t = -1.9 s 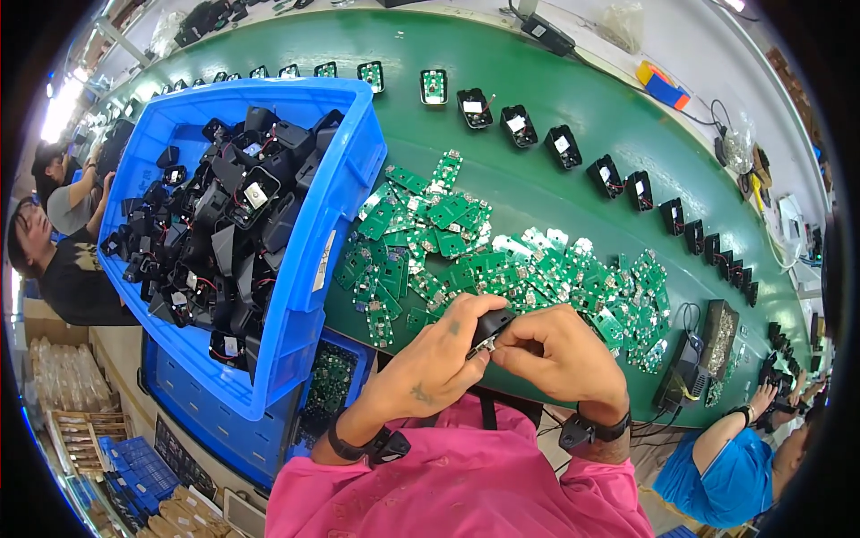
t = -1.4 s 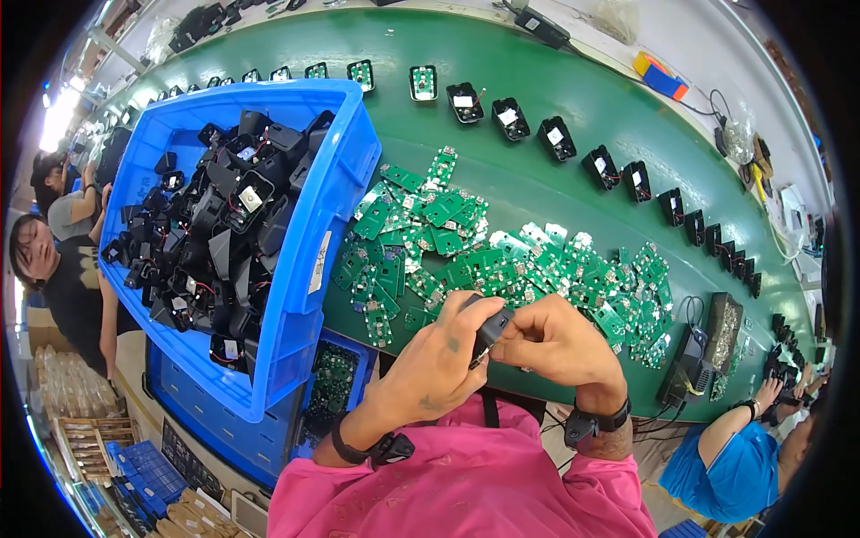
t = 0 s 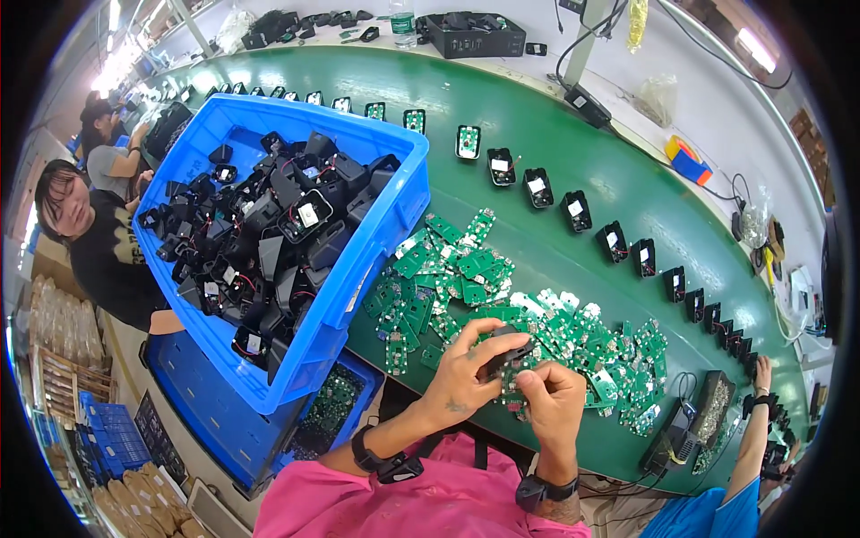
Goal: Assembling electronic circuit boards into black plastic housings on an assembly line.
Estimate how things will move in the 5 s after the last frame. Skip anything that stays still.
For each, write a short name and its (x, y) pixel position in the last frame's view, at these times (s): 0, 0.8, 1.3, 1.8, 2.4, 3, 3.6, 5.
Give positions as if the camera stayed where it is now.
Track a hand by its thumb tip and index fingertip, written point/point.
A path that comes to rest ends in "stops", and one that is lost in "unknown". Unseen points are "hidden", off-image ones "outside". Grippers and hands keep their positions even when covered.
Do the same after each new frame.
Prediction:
black plastic housing: (505, 352) (516, 344) (517, 344) (523, 325) (541, 302) (559, 185) (463, 144) (463, 144)
green circuit board: (515, 370) (517, 346) (517, 344) (523, 325) (541, 302) (559, 183) (463, 143) (463, 143)
black plastic housing: (501, 167) (501, 167) (501, 167) (501, 167) (501, 167) (482, 149) (387, 382) (442, 343)
left hand: (503, 371)/(520, 337) (500, 364)/(502, 321) (498, 352)/(502, 323) (508, 321)/(510, 315) (526, 301)/(529, 288) (488, 185)/(466, 149) (428, 428)/(410, 362) (510, 382)/(482, 295)
right hand: (525, 371)/(526, 392) (518, 358)/(524, 378) (514, 349)/(520, 316) (537, 320)/(529, 305) (546, 304)/(542, 285) (566, 188)/(570, 173) (485, 183)/(505, 179) (532, 336)/(528, 322)

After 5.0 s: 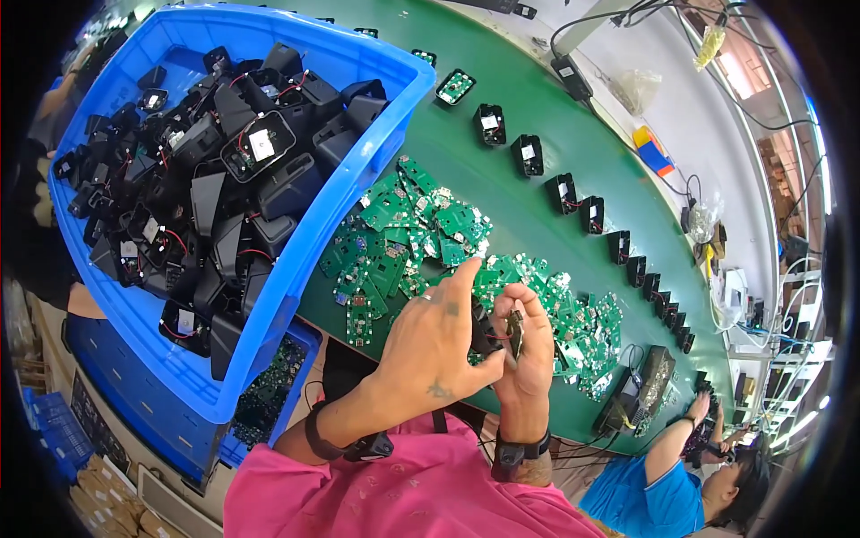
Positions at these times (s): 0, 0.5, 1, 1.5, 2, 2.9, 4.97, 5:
black plastic housing: (481, 330) (484, 326) (484, 323) (490, 323) (493, 322) (517, 334) (511, 321) (508, 321)
green circuit board: (515, 332) (506, 329) (506, 346) (491, 336) (492, 337) (512, 350) (508, 321) (504, 321)
left hand: (496, 354)/(472, 258) (478, 356)/(485, 282) (473, 351)/(484, 298) (471, 342)/(479, 294) (466, 343)/(471, 296) (477, 363)/(501, 314) (468, 338)/(485, 290) (467, 335)/(482, 290)
right hand: (517, 305)/(511, 289) (526, 315)/(525, 290) (503, 332)/(531, 273) (500, 338)/(499, 328) (492, 340)/(481, 334) (492, 367)/(494, 370) (500, 327)/(499, 348) (498, 327)/(498, 344)

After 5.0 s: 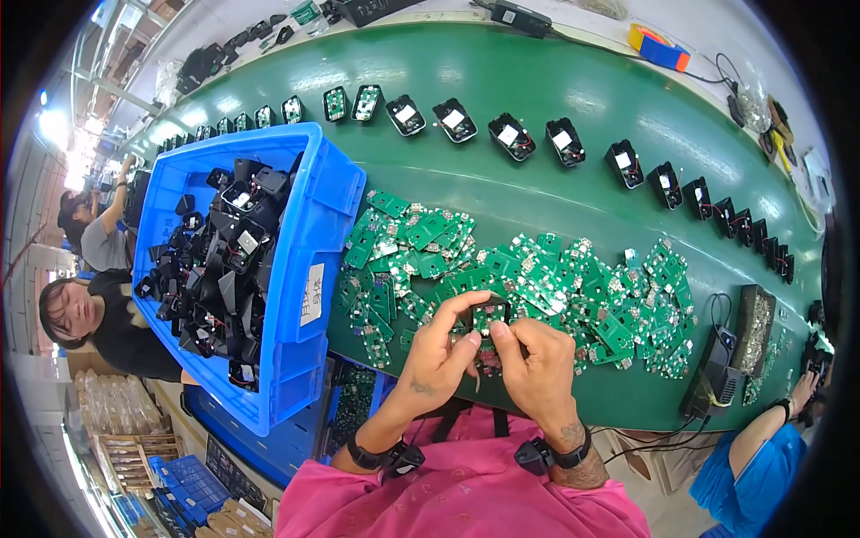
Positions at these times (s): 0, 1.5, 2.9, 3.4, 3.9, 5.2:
black plastic housing: (489, 321) (496, 81) (368, 125) stops
green circuit board: (489, 321) (494, 80) (368, 124) stops
black plastic housing: (454, 121) (450, 137) (401, 377) (394, 361) (433, 338) (444, 314)
green circuit board: hidden hidden hidden (487, 205) (520, 302) (456, 327)
left hand: (473, 341)/(478, 291) (461, 170)/(430, 126) (438, 402)/(409, 339) (447, 388)/(407, 318) (478, 362)/(439, 292) (458, 334)/(452, 284)
right hand: (502, 325)/(512, 343) (514, 134)/(515, 77) (438, 264)/(450, 244) (498, 186)/(507, 204) (513, 302)/(510, 323) (479, 339)/(473, 321)

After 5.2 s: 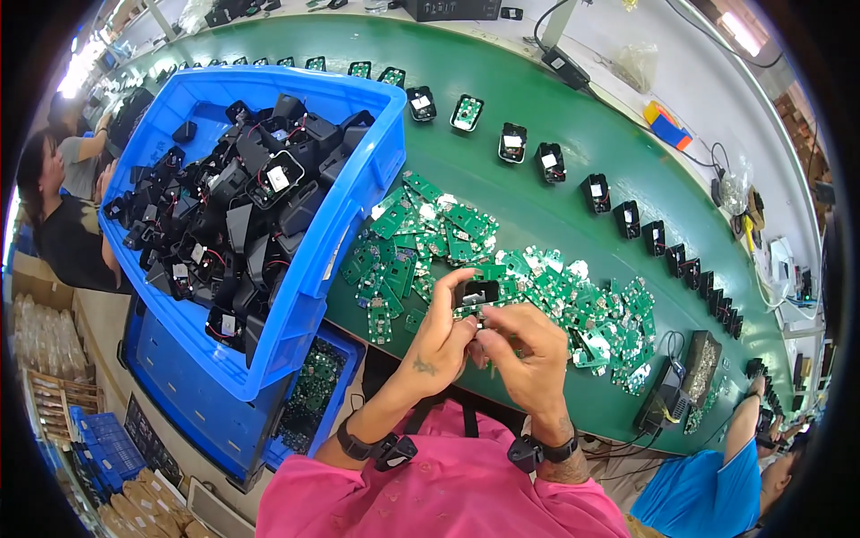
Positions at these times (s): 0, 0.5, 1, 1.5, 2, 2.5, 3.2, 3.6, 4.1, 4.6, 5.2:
black plastic housing: (476, 296) (481, 302) (475, 299) (479, 303) (473, 293) (455, 315) (488, 303) (506, 321) (503, 322) (515, 312) (584, 213)
green circuit board: (473, 312) (477, 319) (474, 318) (476, 320) (478, 309) (458, 333) (485, 343) (508, 323) (503, 322) (515, 313) (584, 213)
left hand: (472, 320)/(471, 274) (483, 326)/(482, 279) (469, 331)/(476, 273) (470, 336)/(481, 279) (468, 339)/(474, 278) (458, 347)/(461, 293) (471, 328)/(485, 290) (471, 333)/(484, 289) (479, 329)/(488, 295) (491, 321)/(500, 288) (518, 184)/(522, 136)
right hand: (495, 326)/(495, 308) (493, 319)/(495, 318) (492, 336)/(497, 332) (492, 338)/(497, 334) (485, 332)/(490, 332) (478, 327)/(481, 331) (481, 350)/(486, 361) (498, 336)/(502, 344) (500, 331)/(505, 302) (511, 316)/(513, 284) (571, 244)/(597, 189)

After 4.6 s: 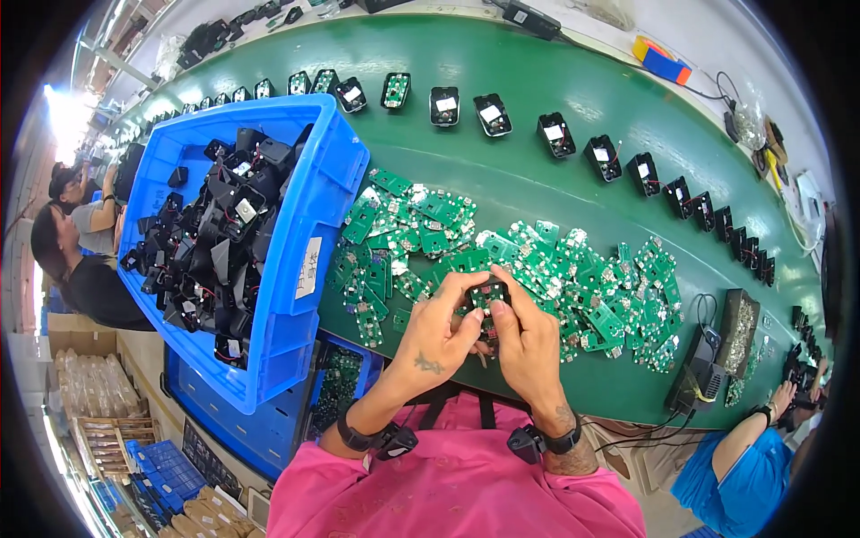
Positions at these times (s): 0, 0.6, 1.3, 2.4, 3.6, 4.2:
black plastic housing: (486, 305) (553, 176) (494, 96) (442, 107) stops
green circuit board: (486, 305) (553, 176) (494, 94) (442, 106) stops
black plastic housing: (492, 114) (492, 114) (398, 232) (384, 298) (438, 284) (437, 317)
green circuit board: hidden hidden hidden (495, 279) (499, 302) (528, 292)
left hand: (477, 312)/(483, 276) (490, 156)/(482, 103) (426, 262)/(400, 206) (441, 332)/(407, 246) (459, 317)/(440, 246) (467, 353)/(458, 281)
right hand: (498, 304)/(497, 268) (552, 214)/(570, 144) (498, 119)/(508, 77) (497, 246)/(482, 277) (518, 273)/(488, 268) (540, 271)/(514, 276)

